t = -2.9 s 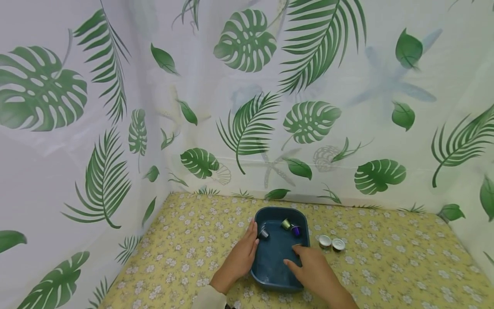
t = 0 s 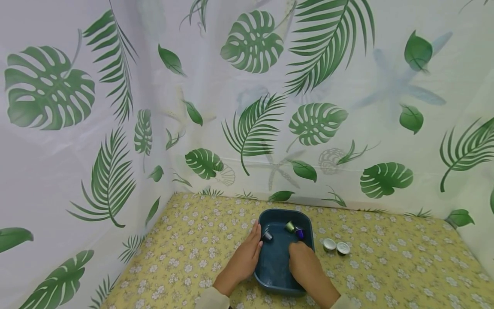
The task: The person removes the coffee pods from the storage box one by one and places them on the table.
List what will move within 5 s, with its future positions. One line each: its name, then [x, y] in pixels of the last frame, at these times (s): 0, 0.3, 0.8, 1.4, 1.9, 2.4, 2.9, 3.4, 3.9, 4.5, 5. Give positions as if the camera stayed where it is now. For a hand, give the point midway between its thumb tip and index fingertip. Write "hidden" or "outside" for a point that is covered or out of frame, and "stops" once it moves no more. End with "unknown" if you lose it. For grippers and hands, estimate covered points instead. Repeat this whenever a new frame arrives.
dark coffee pod with foil lid: hidden hidden hidden [285, 262] [286, 261] [287, 260] [288, 258] [293, 256] [299, 255] [312, 251] [318, 249]
right hand: [295, 249] [296, 249] [293, 251] [292, 252] [293, 254] [292, 257] [290, 250] [295, 249] [300, 248] [311, 243] [317, 241]

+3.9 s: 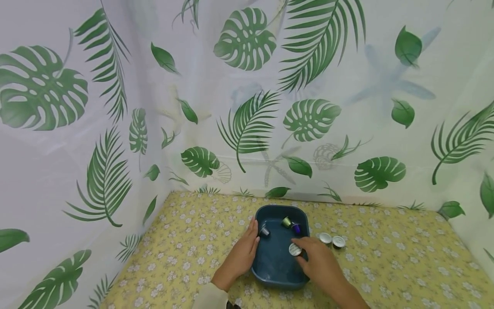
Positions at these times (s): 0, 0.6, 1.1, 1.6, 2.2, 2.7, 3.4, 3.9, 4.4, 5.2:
dark coffee pod with foil lid: [296, 250] [308, 245] [314, 244] [323, 242] [331, 239] [341, 235] [349, 235] [354, 239] [356, 243] [355, 247]
right hand: [296, 243] [307, 237] [313, 235] [320, 233] [329, 231] [337, 227] [344, 227] [349, 230] [350, 235] [350, 237]

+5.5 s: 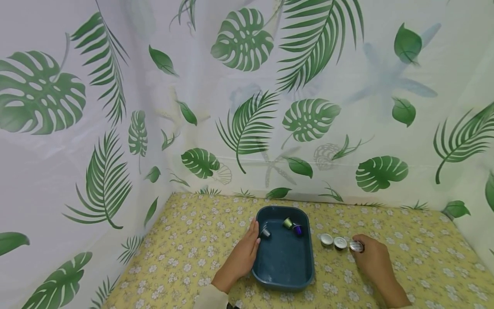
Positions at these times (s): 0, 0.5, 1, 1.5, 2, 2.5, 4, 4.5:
right hand: [351, 237] [350, 235] [350, 235] [353, 237] [361, 240] [358, 239] [309, 222] [296, 219]

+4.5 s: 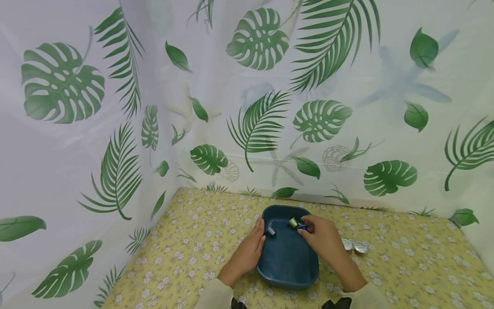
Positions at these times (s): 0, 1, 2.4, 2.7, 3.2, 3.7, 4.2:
right hand: [302, 219] [290, 214] [280, 214] [278, 216] [277, 219] [277, 226] [275, 225]

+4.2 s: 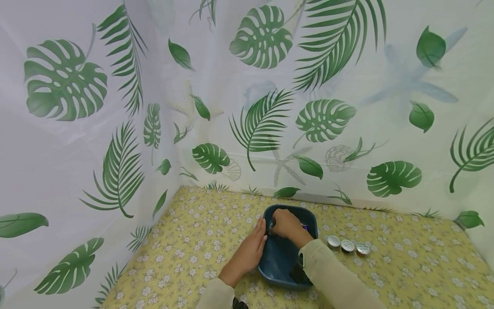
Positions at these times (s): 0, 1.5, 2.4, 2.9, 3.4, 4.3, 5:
silver-gray coffee pod: [272, 226] [276, 222] [286, 227] [294, 231] [300, 236] [313, 242] [330, 246]
right hand: [277, 225] [281, 217] [290, 220] [297, 225] [302, 230] [314, 235] [328, 239]

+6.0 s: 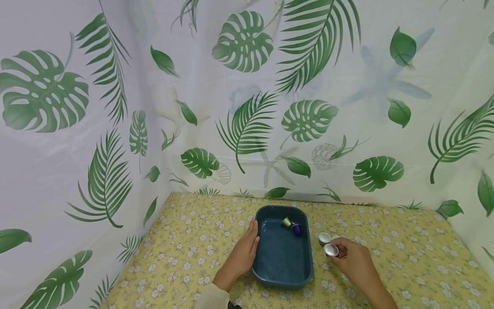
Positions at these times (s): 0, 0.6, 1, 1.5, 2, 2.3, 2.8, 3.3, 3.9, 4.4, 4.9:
right hand: [329, 244] [328, 246] [326, 246] [325, 246] [325, 245] [325, 245] [325, 245] [328, 247] [334, 252] [327, 238] [307, 223]

